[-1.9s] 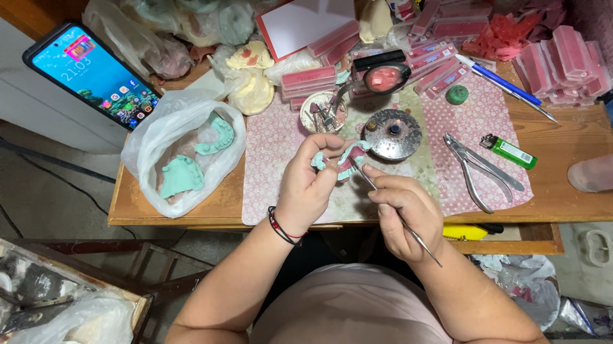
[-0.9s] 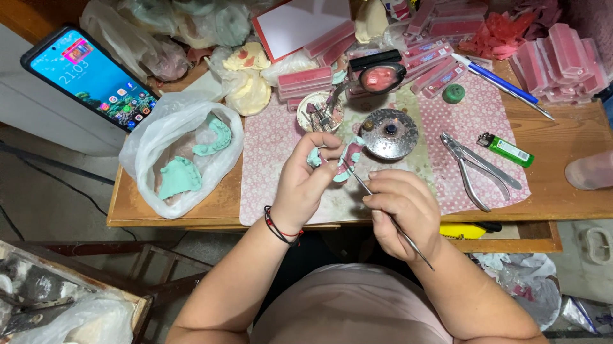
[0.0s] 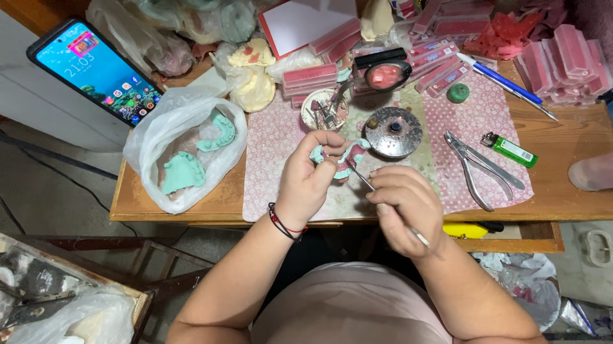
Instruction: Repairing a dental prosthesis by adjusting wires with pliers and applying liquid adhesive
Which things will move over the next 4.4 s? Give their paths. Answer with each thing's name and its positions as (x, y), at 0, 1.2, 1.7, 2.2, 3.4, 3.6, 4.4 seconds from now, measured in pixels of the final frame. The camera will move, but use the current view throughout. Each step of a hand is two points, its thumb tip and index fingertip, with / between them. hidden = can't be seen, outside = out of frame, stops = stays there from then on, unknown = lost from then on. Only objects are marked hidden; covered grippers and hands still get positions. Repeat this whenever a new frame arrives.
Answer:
green dental cast with pink wax: (345, 161) (325, 146) (324, 145) (321, 144) (367, 178) stops
thin metal wax carving tool: (387, 202) (498, 118) (517, 131) stops
black ladle of pink wax: (386, 75) (386, 75) (386, 73) (389, 97) stops
left hand: (327, 159)/(334, 142) (347, 167)/(322, 123) (348, 167)/(320, 124) (344, 164)/(316, 123) (369, 206)/(376, 160) (369, 207)/(379, 162) (369, 206)/(374, 162)
right hand: (382, 202)/(370, 198) (515, 133)/(495, 128) (427, 96)/(410, 61) (412, 158)/(424, 123) (409, 145)/(413, 114) (408, 144)/(414, 122) (389, 157)/(394, 135)

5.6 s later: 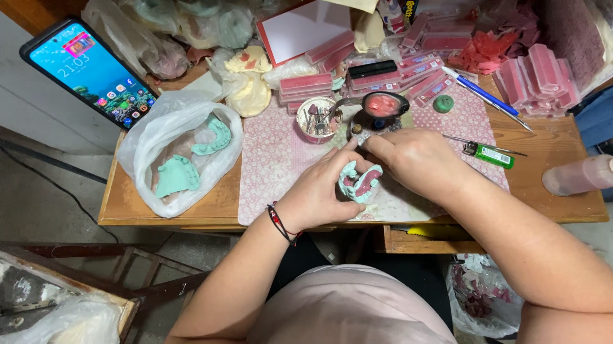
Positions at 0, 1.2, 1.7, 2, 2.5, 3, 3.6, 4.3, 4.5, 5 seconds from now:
green dental cast with pink wax: (360, 183) (356, 181) (337, 166) (335, 166) (337, 166) stops
left hand: (354, 208)/(358, 171) (355, 205)/(354, 173) (350, 189)/(336, 141) (348, 190)/(334, 142) (348, 192)/(336, 144) (349, 191)/(337, 143) (350, 191)/(336, 144) (351, 192)/(338, 144) stops
right hand: (398, 152)/(411, 147) (404, 87)/(394, 75) (501, 59)/(497, 53) (469, 56)/(467, 60) (460, 65)/(487, 53) (479, 62)/(486, 57) (491, 58)/(476, 51) (465, 67)/(469, 51) (458, 58)/(469, 53) (482, 36)/(475, 46)

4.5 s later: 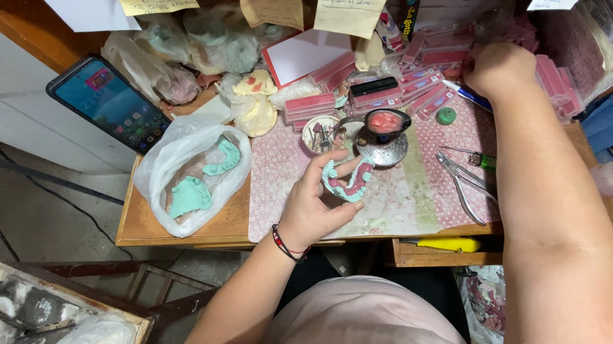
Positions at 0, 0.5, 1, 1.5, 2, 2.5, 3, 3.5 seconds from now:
small scrap of pink wax: hidden (478, 52) (394, 118) hidden hidden hidden hidden hidden
small scrap of pink wax: hidden hidden hidden hidden hidden hidden (479, 64) (450, 83)
right hand: (461, 68)/(472, 62) (484, 46)/(477, 56) (398, 120)/(410, 114) (517, 40)/(513, 27) (485, 79)/(482, 72) (463, 78)/(468, 80) (483, 63)/(490, 70) (453, 86)/(451, 81)

